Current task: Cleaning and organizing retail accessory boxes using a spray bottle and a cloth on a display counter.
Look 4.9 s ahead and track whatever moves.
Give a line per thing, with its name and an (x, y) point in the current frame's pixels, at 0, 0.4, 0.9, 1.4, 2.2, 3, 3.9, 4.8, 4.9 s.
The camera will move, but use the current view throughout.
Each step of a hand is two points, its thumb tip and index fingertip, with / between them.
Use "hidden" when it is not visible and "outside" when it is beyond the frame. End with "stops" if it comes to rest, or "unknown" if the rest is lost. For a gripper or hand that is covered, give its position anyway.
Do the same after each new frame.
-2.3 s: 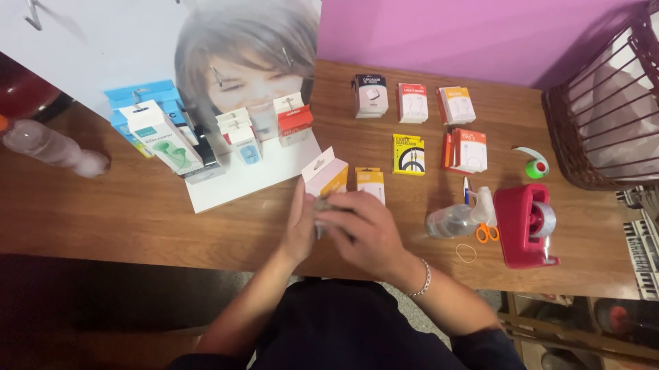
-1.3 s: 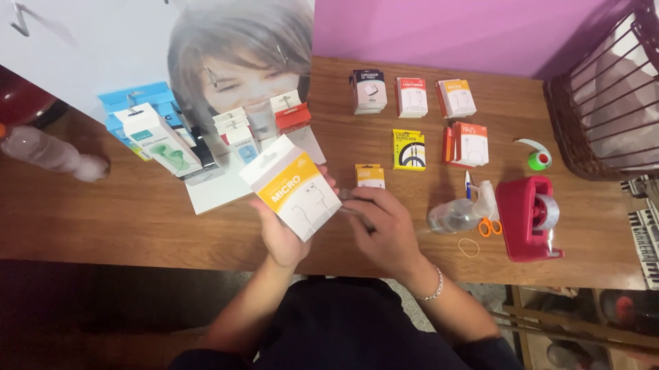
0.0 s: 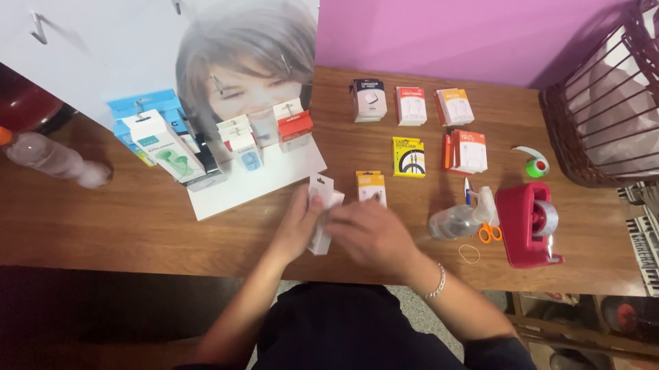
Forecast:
white and yellow MICRO cable box: (322, 213) (315, 216) (328, 220) (324, 225) (324, 232) (323, 233) (332, 219) (344, 234) (346, 231)
small grey cloth: (336, 214) (323, 279) (362, 214) (323, 257) (328, 253) (339, 224) (319, 241) (380, 209) (360, 227)
left hand: (318, 191)/(319, 181) (326, 225)/(319, 187) (347, 256)/(338, 190) (328, 244)/(332, 200) (335, 246)/(335, 199) (332, 248)/(340, 204) (328, 247)/(343, 203) (350, 252)/(361, 208) (354, 249)/(368, 191)
right hand: (330, 233)/(327, 228) (329, 295)/(322, 289) (348, 221)/(345, 203) (330, 253)/(322, 251) (332, 264)/(323, 261) (341, 240)/(333, 236) (329, 240)/(319, 239) (373, 215)/(365, 209) (367, 231)/(356, 227)

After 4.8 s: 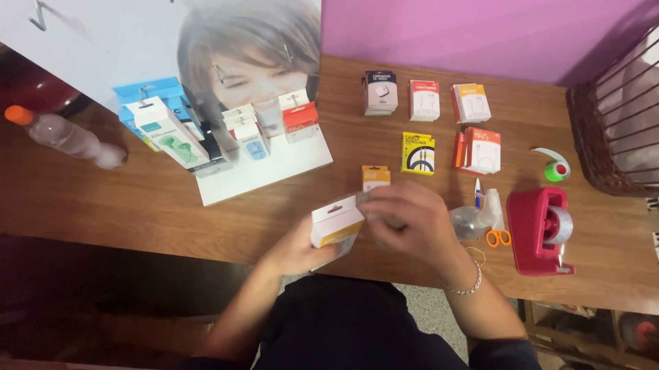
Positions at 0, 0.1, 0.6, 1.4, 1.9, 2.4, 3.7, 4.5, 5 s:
white and yellow MICRO cable box: (337, 230) (339, 227) (351, 229) (354, 216) (366, 204) (352, 234) (399, 171) (418, 151) (421, 151)
small grey cloth: (373, 208) (350, 224) (366, 225) (389, 225) (390, 268) (395, 224) (412, 256) (439, 272) (435, 275)
left hand: (342, 249)/(356, 206) (346, 246)/(364, 188) (354, 252)/(371, 203) (353, 229)/(366, 183) (366, 217)/(361, 192) (349, 187)/(376, 196) (400, 146)/(392, 148) (427, 162)/(407, 124) (419, 173)/(410, 145)
right hand: (365, 213)/(357, 207) (358, 230)/(345, 225) (376, 208)/(374, 210) (372, 221)/(364, 213) (391, 268)/(383, 261) (378, 215)/(376, 204) (403, 243)/(400, 239) (435, 259)/(434, 256) (429, 262)/(427, 257)

